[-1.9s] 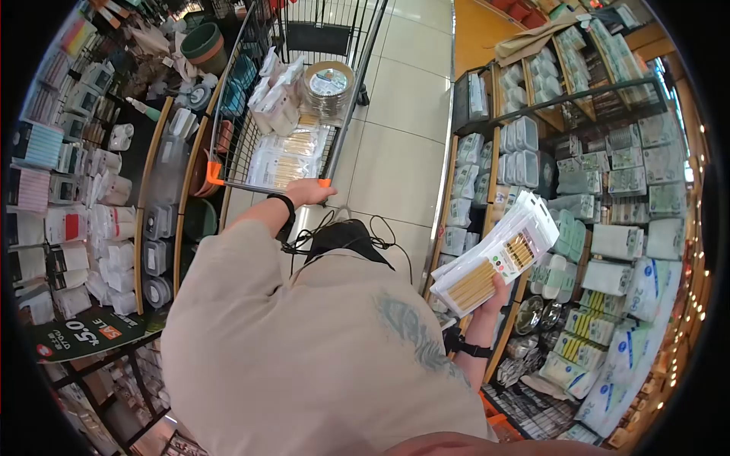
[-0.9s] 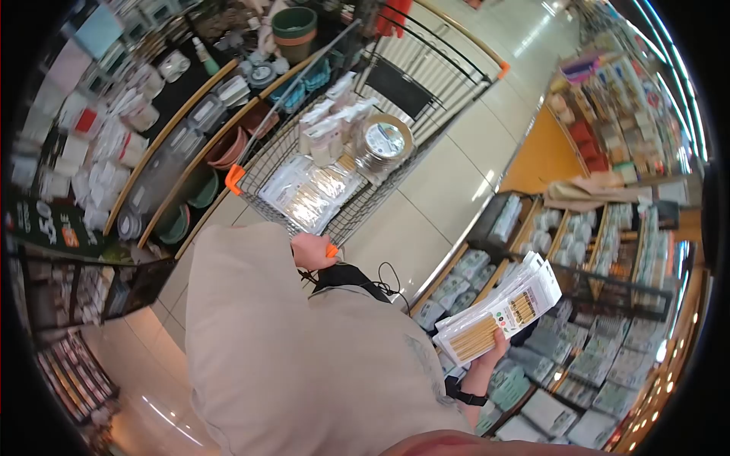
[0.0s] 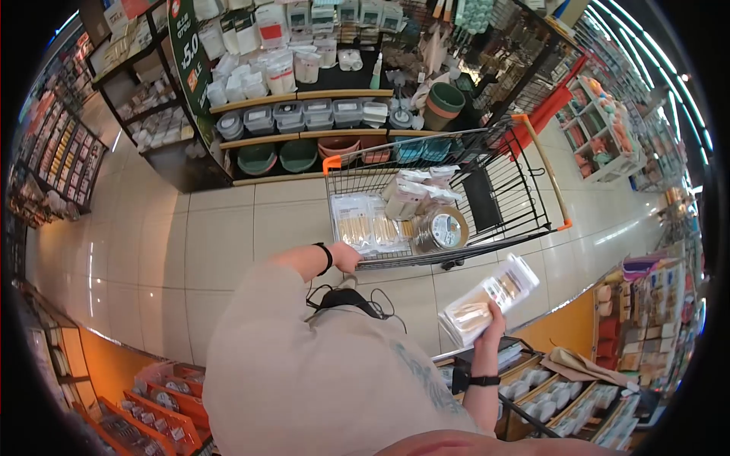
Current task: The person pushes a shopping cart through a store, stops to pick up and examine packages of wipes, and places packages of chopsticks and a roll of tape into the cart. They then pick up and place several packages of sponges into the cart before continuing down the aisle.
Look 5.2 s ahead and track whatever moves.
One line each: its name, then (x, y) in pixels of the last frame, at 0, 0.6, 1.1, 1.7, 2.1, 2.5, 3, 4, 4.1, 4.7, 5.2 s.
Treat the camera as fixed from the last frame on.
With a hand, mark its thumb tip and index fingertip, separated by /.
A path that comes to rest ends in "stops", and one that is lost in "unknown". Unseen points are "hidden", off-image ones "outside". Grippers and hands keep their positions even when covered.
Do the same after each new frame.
wire shopping cart with orange corners: (439, 199) (434, 201) (426, 199) (440, 203) (457, 186) (464, 175) (465, 172) (444, 154) (444, 154) (463, 164) (452, 161)
bunch of chopstick packages: (490, 300) (399, 206) (361, 208) (365, 216) (383, 190) stops
clear pack of white sponges: (404, 198) (404, 198) (404, 198) (404, 198) (428, 188) (431, 174) (431, 148) (353, 144) (343, 129) (322, 81) (313, 63)
left hand: (352, 270)/(356, 263) (373, 270)/(359, 264) (376, 275)/(364, 268) (376, 279)/(368, 271) (389, 265)/(382, 260) (390, 251)/(382, 248) (391, 237)/(385, 225) (343, 161)/(343, 137) (334, 146)/(332, 126) (314, 93)/(312, 81) (309, 74)/(304, 66)
right hand: (492, 303)/(491, 297) (395, 212)/(398, 211) (358, 216)/(372, 218) (373, 214)/(381, 217) (429, 192)/(430, 182) (436, 185)/(434, 184) (448, 154)/(451, 154) (428, 173)/(436, 165) (446, 184)/(455, 181) (474, 210)/(471, 218) (443, 221)/(456, 235)

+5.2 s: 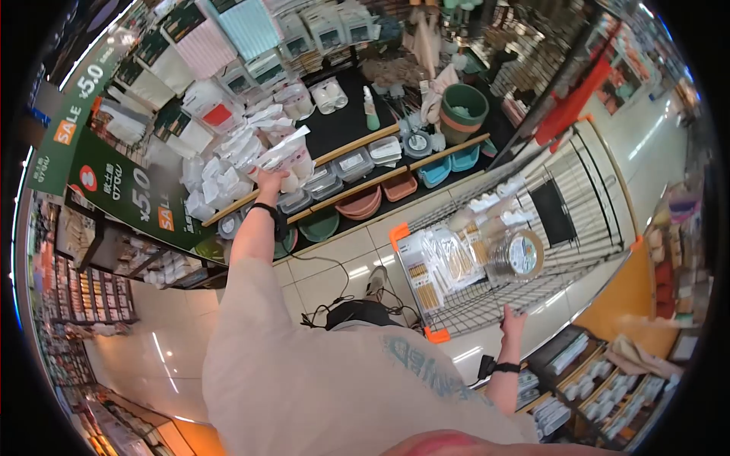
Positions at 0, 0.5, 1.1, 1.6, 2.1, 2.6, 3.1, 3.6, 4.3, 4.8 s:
wire shopping cart with orange corners: (508, 239) (503, 243) (505, 244) (503, 243) (497, 237) (499, 237) (476, 262) (506, 244) (518, 244) (509, 238)
clear pack of white sponges: (286, 160) (289, 144) (288, 142) (290, 142) (287, 141) (283, 141) (288, 144) stops
clear pack of white sponges: (471, 214) (471, 214) (471, 214) (471, 214) (471, 214) (471, 214) (471, 214) (471, 214) (483, 209) (494, 212)
left hand: (289, 172)/(276, 160) (289, 155)/(277, 147) (284, 147)/(275, 146) (299, 148)/(285, 154) (294, 147)/(283, 156) (310, 151)/(301, 135) (373, 143)/(369, 139) (489, 242)/(489, 223) (476, 216)/(478, 205) (483, 223)/(488, 210)
right hand: (506, 305)/(519, 308) (514, 313)/(522, 317) (522, 320)/(524, 331) (512, 321)/(525, 325) (509, 317)/(520, 319) (509, 317)/(519, 320) (507, 313)/(518, 318) (506, 308)/(514, 315) stops

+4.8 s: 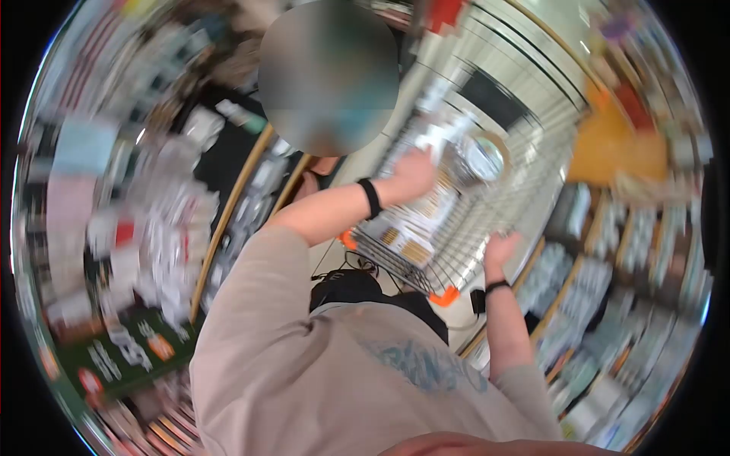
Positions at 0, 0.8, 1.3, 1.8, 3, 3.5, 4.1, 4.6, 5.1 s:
wire shopping cart with orange corners: (462, 165) (462, 164) (456, 155) (460, 157) (458, 158) (476, 154) (480, 149) (458, 155) (447, 146)
clear pack of white sponges: (431, 148) (219, 221) (182, 178) (175, 155) (188, 162) stops
clear pack of white sponges: (449, 131) (449, 131) (449, 131) (449, 131) (449, 131) (452, 124) (439, 123) (427, 104) (209, 119)
left hand: (425, 169)/(422, 151) (204, 232)/(177, 207) (174, 185)/(161, 165) (171, 168)/(168, 150) (331, 118)/(325, 101) (457, 154)/(460, 140) (446, 129)/(445, 125) (398, 112)/(409, 99) (177, 150)/(174, 141)
right hand: (495, 233)/(509, 231) (496, 230)/(508, 229) (501, 233)/(510, 230) (506, 233)/(512, 233) (499, 232)/(507, 235) (500, 232)/(505, 233) (498, 228)/(502, 230) (489, 224)/(498, 222) (493, 218)/(504, 219)

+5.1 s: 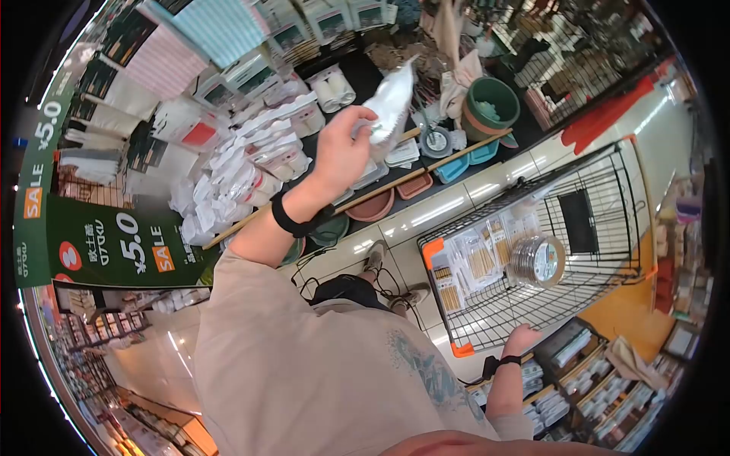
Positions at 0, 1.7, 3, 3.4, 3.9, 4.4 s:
wire shopping cart with orange corners: (530, 251) (534, 251) (552, 253) (549, 248) (543, 256) (547, 246)
clear pack of white sponges: (389, 109) (314, 127) hidden hidden hidden (311, 124)
clear pack of white sponges: hidden hidden (538, 198) (531, 192) (537, 218) (540, 199)
left hand: (367, 127)/(371, 116) (328, 124)/(301, 124) (538, 216)/(537, 201) (532, 203)/(531, 195) (550, 222)/(546, 218) (528, 189)/(531, 177)

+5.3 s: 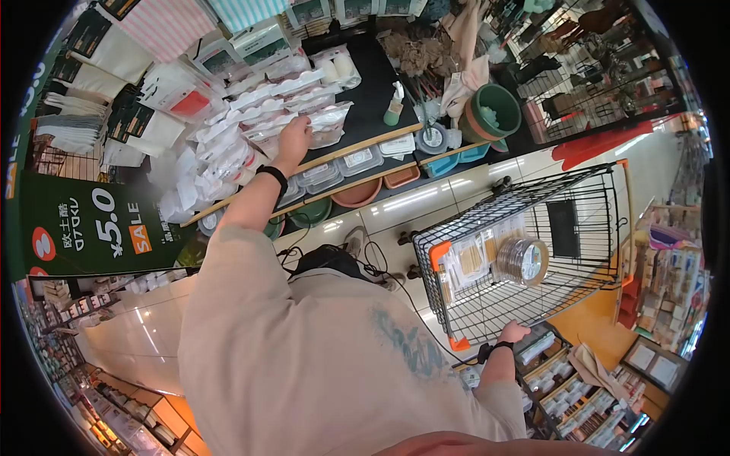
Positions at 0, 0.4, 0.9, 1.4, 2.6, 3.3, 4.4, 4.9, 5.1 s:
wire shopping cart with orange corners: (519, 253) (520, 255) (523, 260) (525, 256) (497, 327) (502, 342) (491, 359) stops
left hand: (311, 130)/(308, 123) (303, 136)/(302, 126) (292, 179)/(289, 166) (295, 321)/(288, 320) (303, 438)/(310, 441) (292, 426)/(291, 422) (391, 398)/(379, 397) stops
right hand: (516, 322)/(523, 327) (515, 323)/(521, 326) (513, 321)/(521, 319) (517, 312)/(527, 310) (481, 356)/(486, 351) (465, 364)/(484, 364) (515, 375)/(523, 367) (508, 380)/(513, 373) (506, 385)/(508, 381)

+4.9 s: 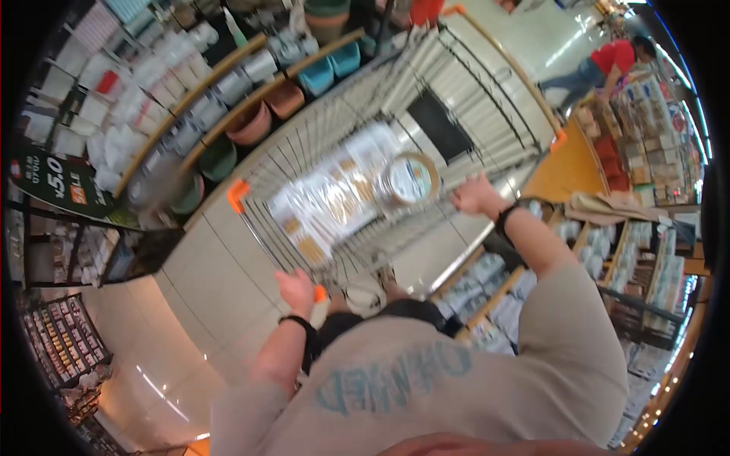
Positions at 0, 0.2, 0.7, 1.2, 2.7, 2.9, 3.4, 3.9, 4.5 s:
wire shopping cart with orange corners: (388, 171) (389, 165) (443, 179) (477, 185) (538, 146) (540, 131) (548, 109) (563, 99) (563, 93)
left hand: (295, 268)/(285, 272) (297, 270)/(285, 274) (326, 265)/(312, 265) (360, 266)/(348, 267) (451, 173)/(435, 166) (446, 150)/(433, 143) (468, 113)/(459, 104) (496, 95)/(486, 88) (525, 100)/(516, 94)
right hand: (453, 200)/(461, 196) (455, 209)/(461, 209) (483, 218)/(489, 220) (503, 227)/(506, 228) (551, 191)/(552, 196) (557, 178)/(558, 187) (568, 154)/(568, 163) (579, 137)/(579, 145) (583, 128)/(582, 134)

